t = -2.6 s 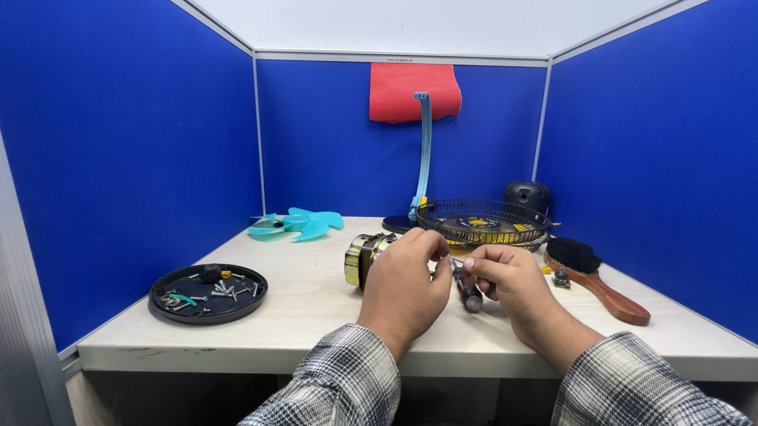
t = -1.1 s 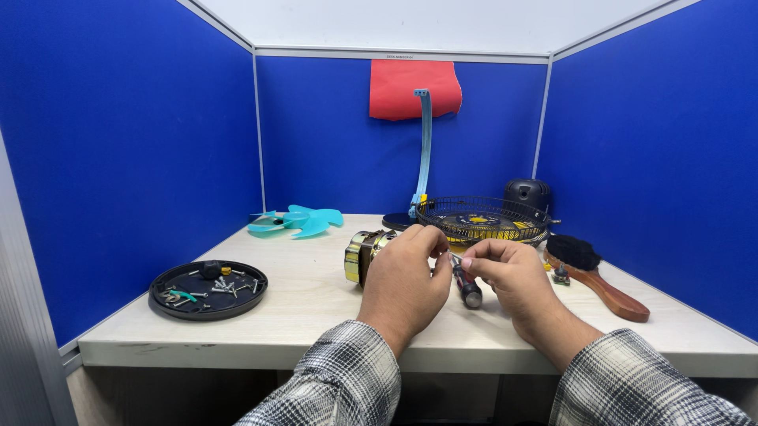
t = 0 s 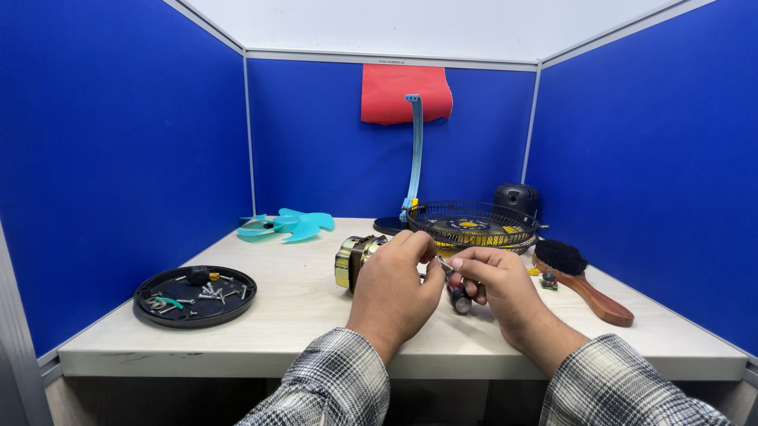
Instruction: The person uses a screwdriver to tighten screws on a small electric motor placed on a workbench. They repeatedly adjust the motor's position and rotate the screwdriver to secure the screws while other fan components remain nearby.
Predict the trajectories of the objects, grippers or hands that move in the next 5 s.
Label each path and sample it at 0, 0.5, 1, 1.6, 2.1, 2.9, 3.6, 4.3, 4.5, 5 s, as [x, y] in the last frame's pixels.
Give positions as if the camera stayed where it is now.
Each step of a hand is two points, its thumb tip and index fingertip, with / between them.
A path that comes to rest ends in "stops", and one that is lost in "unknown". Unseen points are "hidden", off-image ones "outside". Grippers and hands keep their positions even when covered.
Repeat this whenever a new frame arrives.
long silver screw: [445, 265] [442, 268] [449, 255] [373, 254] [368, 251] stops
left hand: [437, 261]/[429, 260] [441, 266]/[430, 263] [360, 230]/[355, 235] [342, 249]/[340, 252] [343, 247]/[343, 252] stops
right hand: [457, 262]/[450, 269] [444, 281]/[442, 279] [452, 266]/[453, 267] [388, 257]/[389, 250] [388, 253]/[390, 253] [381, 256]/[380, 243] [380, 253]/[383, 241] [380, 260]/[381, 255] [380, 259]/[380, 251] [380, 261]/[381, 264]

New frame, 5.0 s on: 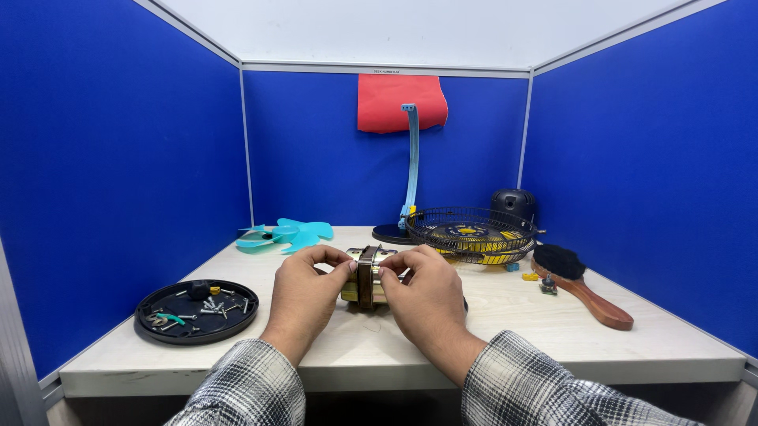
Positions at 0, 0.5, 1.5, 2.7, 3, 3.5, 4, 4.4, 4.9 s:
left hand: [351, 263]/[351, 267] [345, 260]/[344, 269] [346, 262]/[345, 268] [345, 261]/[346, 267] [345, 258]/[346, 267] [345, 266]/[345, 267] [346, 261]/[338, 256] stops
right hand: [383, 273]/[384, 275] [374, 286]/[376, 272] [377, 281]/[373, 269] stops

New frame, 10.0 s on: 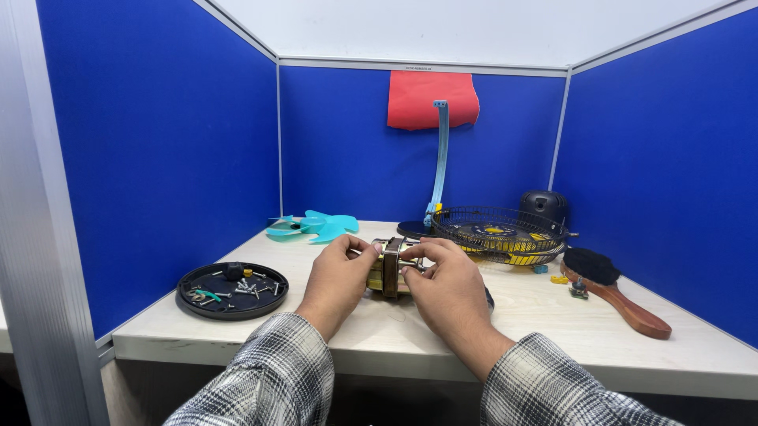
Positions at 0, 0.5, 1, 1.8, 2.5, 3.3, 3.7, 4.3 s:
red and black screwdriver: [490, 301] [490, 301] [490, 301] [490, 301] [476, 260] [476, 269] [474, 269] [473, 257]
left hand: [377, 246]/[371, 256] [378, 248]/[372, 254] [377, 245]/[372, 256] [403, 255]/[368, 244] [413, 273]/[381, 239] [396, 268]/[375, 249] stops
right hand: [407, 272]/[405, 263] [408, 273]/[404, 262] [408, 273]/[404, 262] [412, 266]/[410, 257] [494, 264]/[495, 263] [503, 266]/[498, 265] [510, 266]/[498, 262] [512, 243]/[518, 242]

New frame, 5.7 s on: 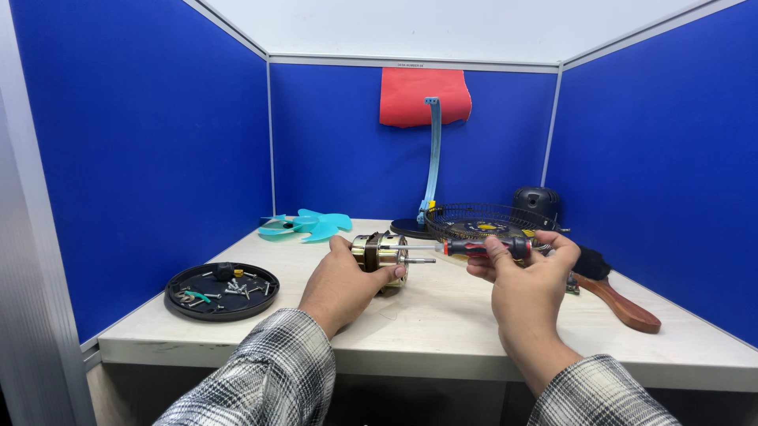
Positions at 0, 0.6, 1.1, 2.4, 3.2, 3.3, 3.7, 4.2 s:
left hand: [407, 270]/[348, 251] [408, 269]/[368, 246] [402, 269]/[366, 249] [397, 272]/[364, 251] [396, 273]/[364, 251] [396, 273]/[363, 251] [397, 273]/[365, 251] [397, 272]/[358, 244]

